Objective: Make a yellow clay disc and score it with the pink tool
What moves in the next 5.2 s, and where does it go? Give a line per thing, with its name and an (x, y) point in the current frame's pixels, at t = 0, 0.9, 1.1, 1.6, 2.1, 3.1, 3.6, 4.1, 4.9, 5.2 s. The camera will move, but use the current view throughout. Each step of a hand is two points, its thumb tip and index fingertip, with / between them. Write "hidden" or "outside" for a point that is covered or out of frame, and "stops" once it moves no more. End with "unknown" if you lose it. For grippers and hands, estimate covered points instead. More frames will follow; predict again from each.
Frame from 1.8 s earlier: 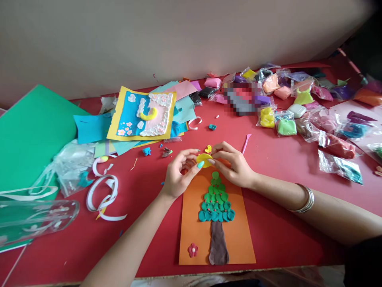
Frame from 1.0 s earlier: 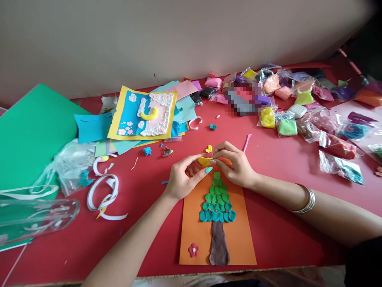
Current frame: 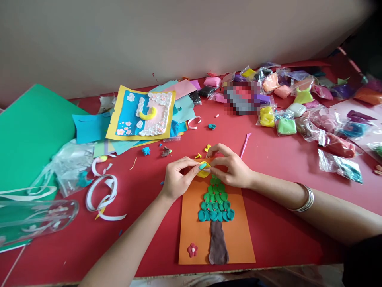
yellow clay disc: (204, 169) (202, 166) (203, 165) (204, 162) (202, 159) (204, 165) (203, 163) (187, 148) (202, 161) (207, 167)
pink sculpting tool: (245, 144) (245, 144) (245, 144) (245, 144) (245, 144) (245, 144) (245, 144) (245, 144) (241, 151) (242, 154)
orange card with clay tree: (216, 213) (216, 213) (216, 213) (216, 213) (216, 213) (216, 213) (216, 213) (215, 216) (212, 234) (212, 234)
left hand: (203, 165)/(204, 168) (198, 163)/(199, 165) (201, 166)/(200, 166) (201, 165)/(201, 160) (201, 165)/(200, 172) (199, 163)/(200, 165) (200, 165)/(201, 162) (181, 153)/(184, 149) (198, 163)/(204, 163) (205, 170)/(209, 172)
right hand: (206, 169)/(208, 172) (206, 169)/(206, 170) (208, 166)/(206, 171) (209, 163)/(208, 168) (205, 165)/(208, 168) (207, 164)/(207, 166) (209, 162)/(206, 163) (209, 157)/(209, 161) (254, 146)/(244, 142) (250, 147)/(244, 148)

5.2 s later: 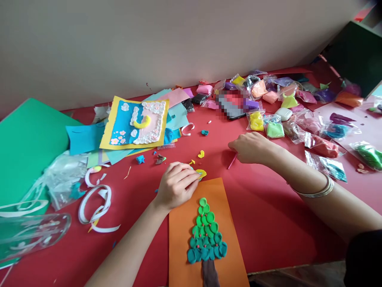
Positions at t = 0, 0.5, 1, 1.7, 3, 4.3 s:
yellow clay disc: (201, 173) (179, 158) (187, 159) hidden (192, 162) (194, 159)
pink sculpting tool: (233, 159) (199, 181) (214, 130) (211, 138) stops
left hand: (198, 176)/(202, 178) (175, 159)/(174, 156) (185, 163)/(190, 160) (201, 192)/(201, 164) (195, 184)/(188, 155) (203, 189)/(200, 157)
right hand: (241, 151)/(236, 152) (206, 173)/(202, 174) (215, 129)/(212, 131) (212, 129)/(207, 141) (209, 129)/(206, 145) (208, 130)/(206, 147)

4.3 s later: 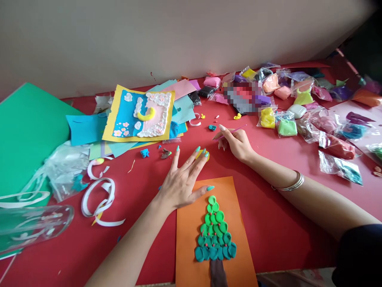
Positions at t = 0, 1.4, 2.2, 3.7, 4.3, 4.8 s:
pink sculpting tool: (226, 133) (225, 134) (219, 154) (224, 145) (225, 133) (225, 134)
left hand: (211, 187)/(209, 154) (209, 176)/(199, 148) (209, 178)/(203, 150) (204, 176)/(202, 153) (201, 171)/(197, 149) (200, 172)/(194, 151)
right hand: (219, 125)/(215, 143) (218, 125)/(215, 143) (207, 154)/(202, 153) (215, 143)/(205, 147) (218, 126)/(216, 141) (217, 127)/(215, 140)

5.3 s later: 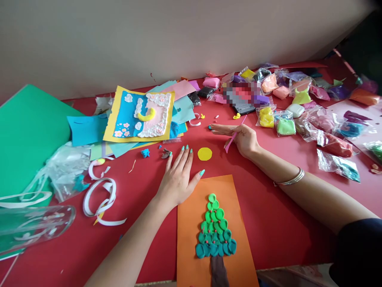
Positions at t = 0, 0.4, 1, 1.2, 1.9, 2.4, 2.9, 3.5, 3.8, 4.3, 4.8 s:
pink sculpting tool: (235, 133) (237, 133) (238, 133) (237, 133) (229, 135) (230, 132) (230, 132) (219, 143) stops
right hand: (232, 127)/(210, 130) (233, 125)/(214, 128) (233, 128)/(222, 137) (233, 126)/(223, 138) (226, 119)/(235, 146) (228, 115)/(212, 134) (227, 116)/(214, 135) (205, 146)/(214, 149) (207, 147)/(215, 150) stops

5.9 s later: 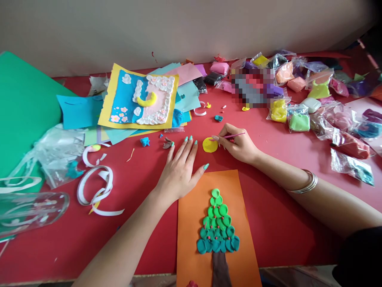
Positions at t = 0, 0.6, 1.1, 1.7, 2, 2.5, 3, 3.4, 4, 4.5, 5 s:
pink sculpting tool: (228, 136) (228, 135) (227, 137) (226, 137) (225, 139) (234, 134) (226, 134) (219, 143) (198, 142) (192, 148) (191, 148)
left hand: (205, 165)/(200, 142) (209, 167)/(209, 145) (209, 168)/(211, 148) (209, 169)/(210, 148) (209, 168)/(210, 149) (208, 168)/(211, 149) (207, 162)/(209, 150) (211, 156)/(212, 150) (211, 144)/(213, 139) (197, 145)/(194, 148) (198, 146)/(195, 148)
right hand: (213, 137)/(223, 141) (214, 138)/(222, 141) (215, 138)/(223, 142) (215, 139)/(223, 143) (216, 139)/(222, 143) (218, 132)/(226, 137) (215, 138)/(220, 141) (212, 152)/(213, 155) (214, 153)/(208, 146) (207, 153)/(203, 137) (208, 154)/(203, 137)

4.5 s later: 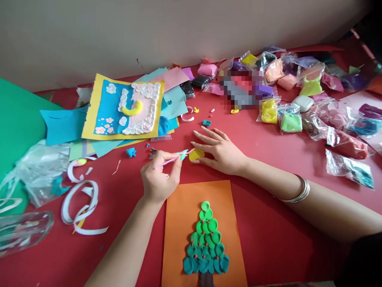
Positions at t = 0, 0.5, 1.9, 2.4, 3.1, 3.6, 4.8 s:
pink sculpting tool: (175, 159) (174, 158) (178, 159) (178, 160) (179, 161) (170, 157) (169, 150)
left hand: (180, 155)/(178, 158) (183, 155)/(180, 157) (184, 156)/(182, 159) (184, 157)/(182, 160) (184, 157)/(183, 161) (178, 153)/(172, 153) (173, 144)/(176, 147)

